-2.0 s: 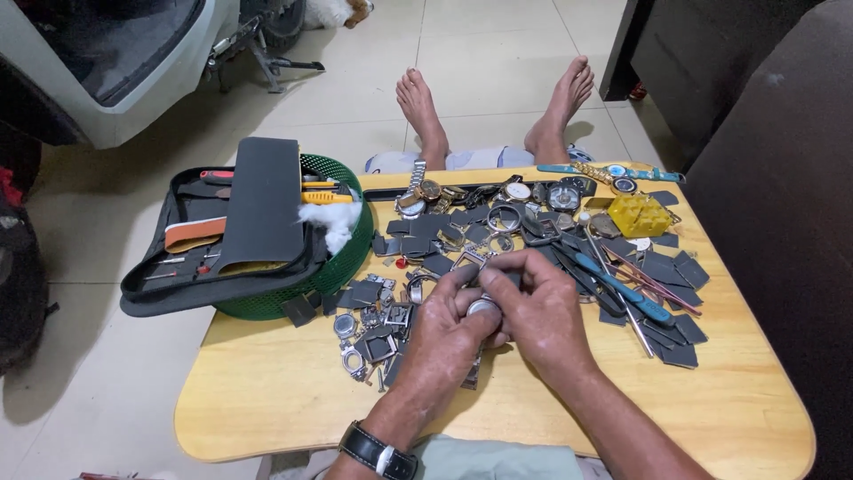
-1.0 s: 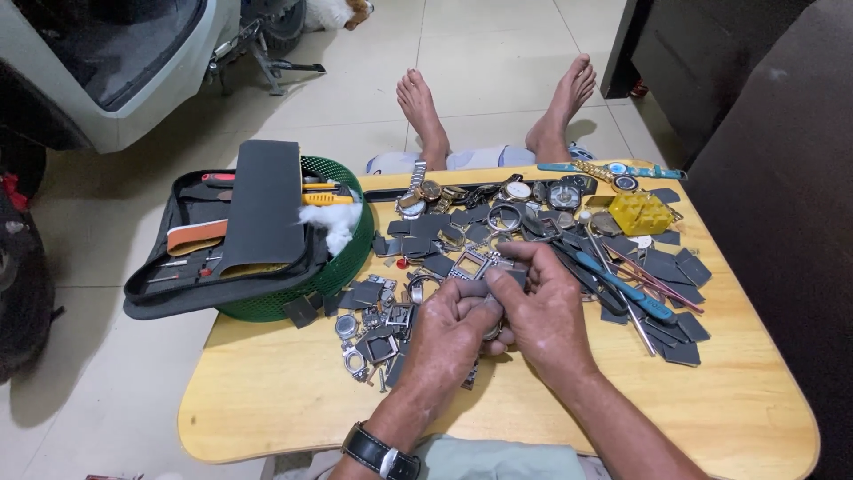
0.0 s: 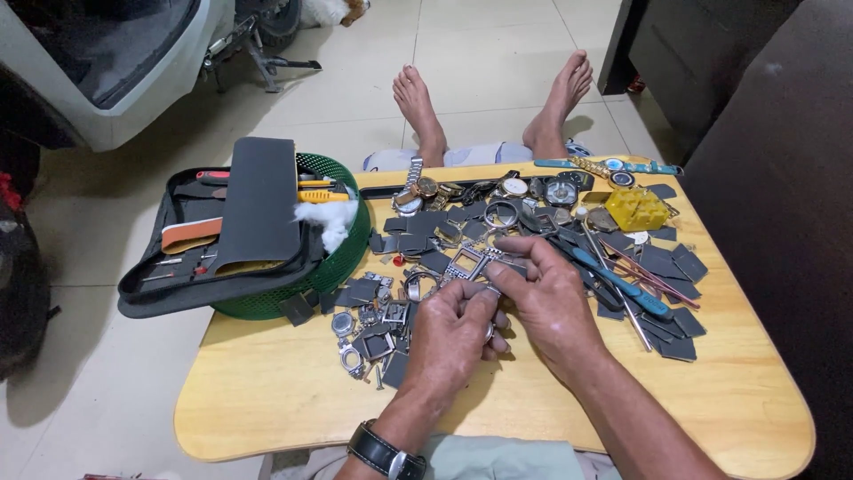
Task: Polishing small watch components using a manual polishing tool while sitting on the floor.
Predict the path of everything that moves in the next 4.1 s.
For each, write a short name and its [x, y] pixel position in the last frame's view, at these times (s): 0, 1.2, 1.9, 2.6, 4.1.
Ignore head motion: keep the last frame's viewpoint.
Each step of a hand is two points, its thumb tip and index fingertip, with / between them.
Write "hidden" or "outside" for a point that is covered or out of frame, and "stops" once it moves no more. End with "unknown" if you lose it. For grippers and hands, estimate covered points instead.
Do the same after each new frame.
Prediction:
silver metal wristwatch: [490, 312] [498, 293] [489, 311] [485, 315] [486, 328]
small dark gray sandpaper piece: [508, 272] [519, 261] [510, 269] [493, 284] [494, 282]
left hand: [494, 297]/[499, 307] [499, 304]/[506, 301] [486, 297]/[496, 297] [481, 293]/[496, 280] [494, 301]/[508, 297]
right hand: [493, 274]/[495, 246] [502, 259]/[506, 248] [493, 274]/[503, 249] [492, 272]/[494, 262] [498, 273]/[498, 262]

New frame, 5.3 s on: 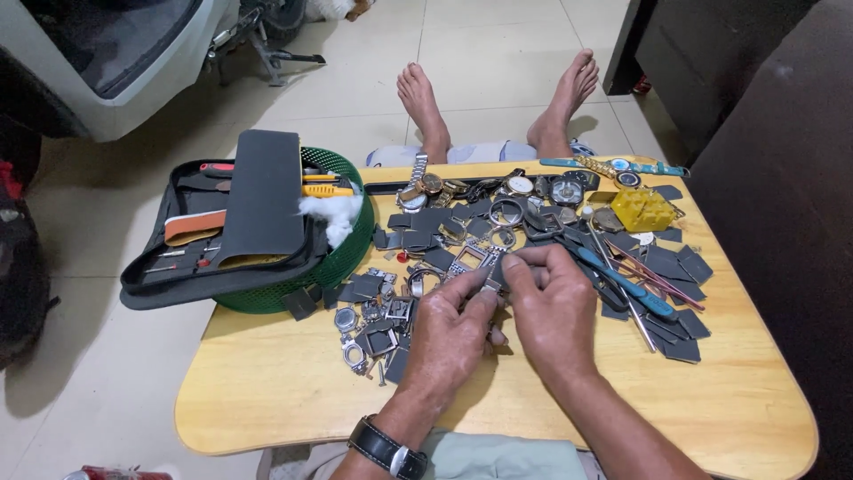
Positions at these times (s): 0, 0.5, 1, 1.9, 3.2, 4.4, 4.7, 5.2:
silver metal wristwatch: [492, 296] [492, 303] [486, 321] [475, 298] [482, 305] [485, 316] [483, 297] [475, 311]
left hand: [493, 298]/[494, 272] [489, 298]/[494, 266] [490, 297]/[499, 268] [487, 305]/[471, 264] [488, 311]/[465, 255] [490, 293]/[499, 291] [504, 302]/[497, 273] [504, 295]/[511, 308]
right hand: [511, 266]/[510, 263] [505, 274]/[507, 265] [493, 279]/[498, 258] [496, 277]/[494, 252] [491, 272]/[500, 257] [496, 270]/[484, 256] [504, 266]/[501, 244] [501, 262]/[504, 253]

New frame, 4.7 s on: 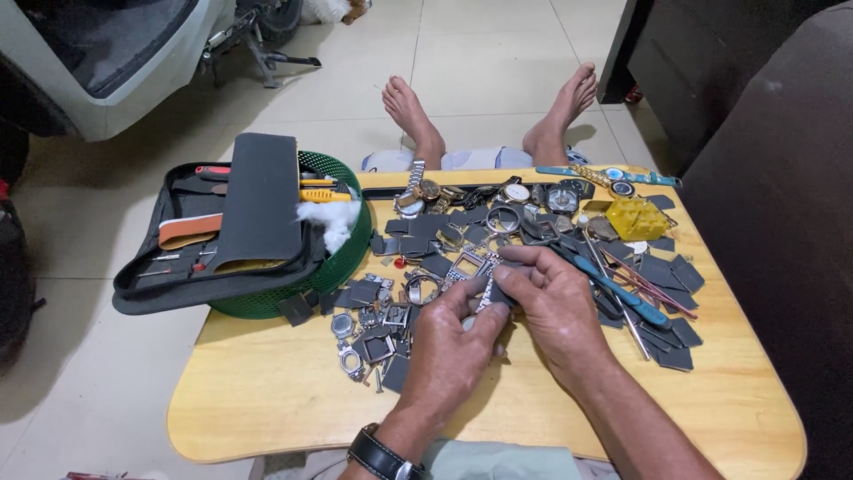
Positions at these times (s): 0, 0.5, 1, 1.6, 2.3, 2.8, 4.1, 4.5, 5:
silver metal wristwatch: [480, 307] [472, 321] [489, 327] [481, 331] [486, 326] [488, 325] [496, 304] [488, 329] [486, 316]
small dark gray sandpaper piece: [501, 289] [495, 287] [483, 289] [486, 289] [489, 289] [486, 292] [504, 282] [488, 295] [505, 282]
left hand: [501, 313]/[494, 284] [501, 306]/[508, 319] [490, 307]/[500, 312] [483, 301]/[493, 304] [486, 306]/[494, 304] [487, 301]/[495, 299] [490, 313]/[502, 307] [480, 309]/[493, 305] [491, 322]/[481, 278]
right hand: [501, 277]/[498, 254] [498, 273]/[501, 263] [490, 284]/[478, 270] [491, 284]/[492, 276] [496, 287]/[496, 278] [494, 291]/[492, 284] [508, 278]/[516, 261] [487, 298]/[485, 271] [502, 285]/[511, 260]

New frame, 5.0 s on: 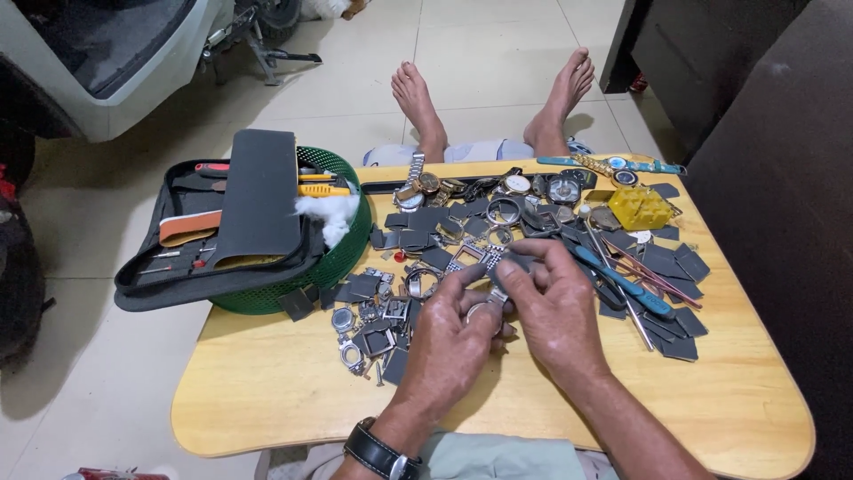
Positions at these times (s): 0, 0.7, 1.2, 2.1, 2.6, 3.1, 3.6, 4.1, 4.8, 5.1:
small dark gray sandpaper piece: [505, 271] [489, 297] [490, 289] [494, 285] [489, 294] [485, 300] [484, 295] [488, 286] [495, 292] [493, 293]
left hand: [491, 312]/[481, 268] [487, 318]/[469, 256] [487, 324]/[473, 257] [488, 326]/[477, 259] [486, 325]/[473, 258] [488, 318]/[467, 257] [485, 324]/[471, 261] stops
right hand: [502, 274]/[511, 249] [493, 288]/[491, 250] [493, 279]/[495, 262] [498, 276]/[503, 257] [492, 282]/[500, 255] [486, 291]/[492, 262] [488, 287]/[497, 259] [493, 277]/[496, 263] [500, 285]/[502, 256] [498, 287]/[501, 251]

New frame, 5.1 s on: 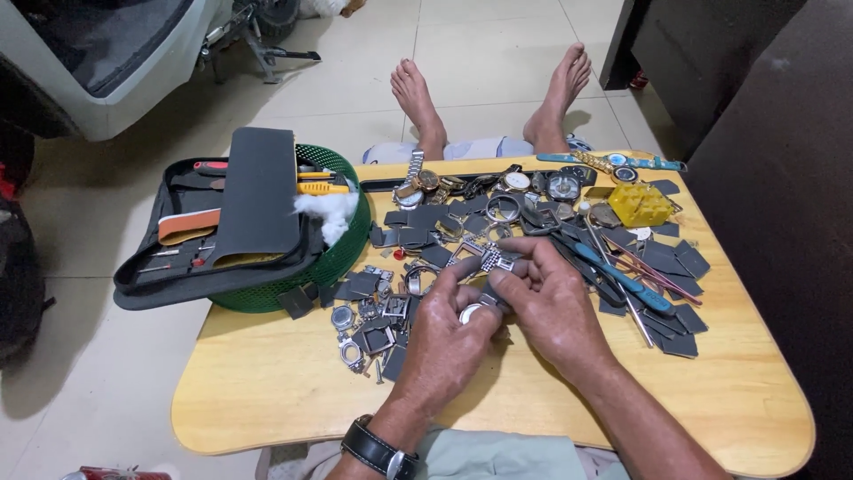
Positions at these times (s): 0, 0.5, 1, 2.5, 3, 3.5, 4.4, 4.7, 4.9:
silver metal wristwatch: [476, 309] [483, 309] [479, 307] [475, 310] [483, 300] [475, 302] [495, 300] stops
small dark gray sandpaper piece: [492, 289] [495, 278] [494, 284] [492, 288] [507, 268] [491, 289] [505, 275] [501, 276] [495, 289]
left hand: [491, 313]/[474, 259] [499, 313]/[478, 259] [500, 306]/[504, 293] [493, 316]/[502, 301] [498, 310]/[496, 282] [482, 306]/[464, 250] [491, 308]/[480, 261] [491, 305]/[476, 255] [489, 304]/[472, 255]
right hand: [497, 283]/[500, 248] [501, 268]/[499, 257] [501, 284]/[507, 244] [499, 276]/[506, 243] [507, 264]/[523, 242] [492, 282]/[498, 257] [511, 267]/[515, 252] [505, 269]/[511, 254] [499, 281]/[510, 248]

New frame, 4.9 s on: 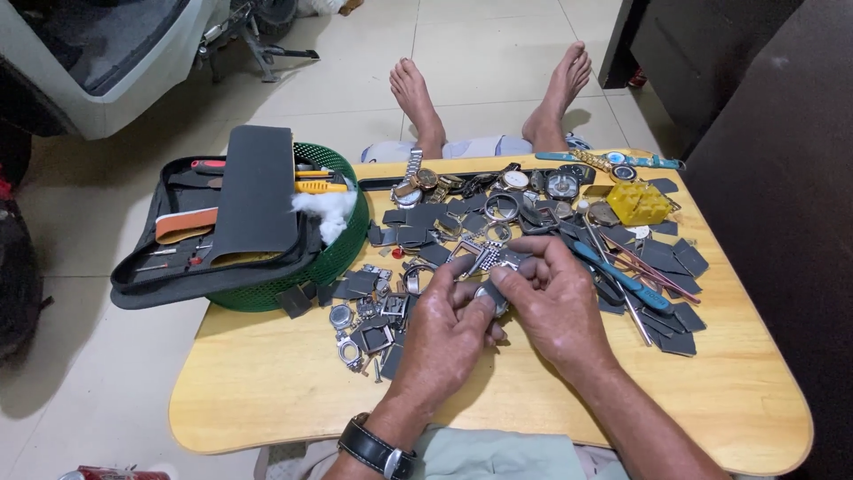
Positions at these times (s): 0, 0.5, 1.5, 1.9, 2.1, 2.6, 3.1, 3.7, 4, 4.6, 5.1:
right hand: [499, 279]/[510, 247] [495, 283]/[509, 242] [505, 273]/[517, 240] [506, 270]/[517, 247] [503, 273]/[514, 247] [506, 271]/[520, 241] [506, 269]/[520, 244] [502, 275]/[517, 242] [501, 275]/[517, 240] [502, 275]/[516, 244] [506, 269]/[531, 235]

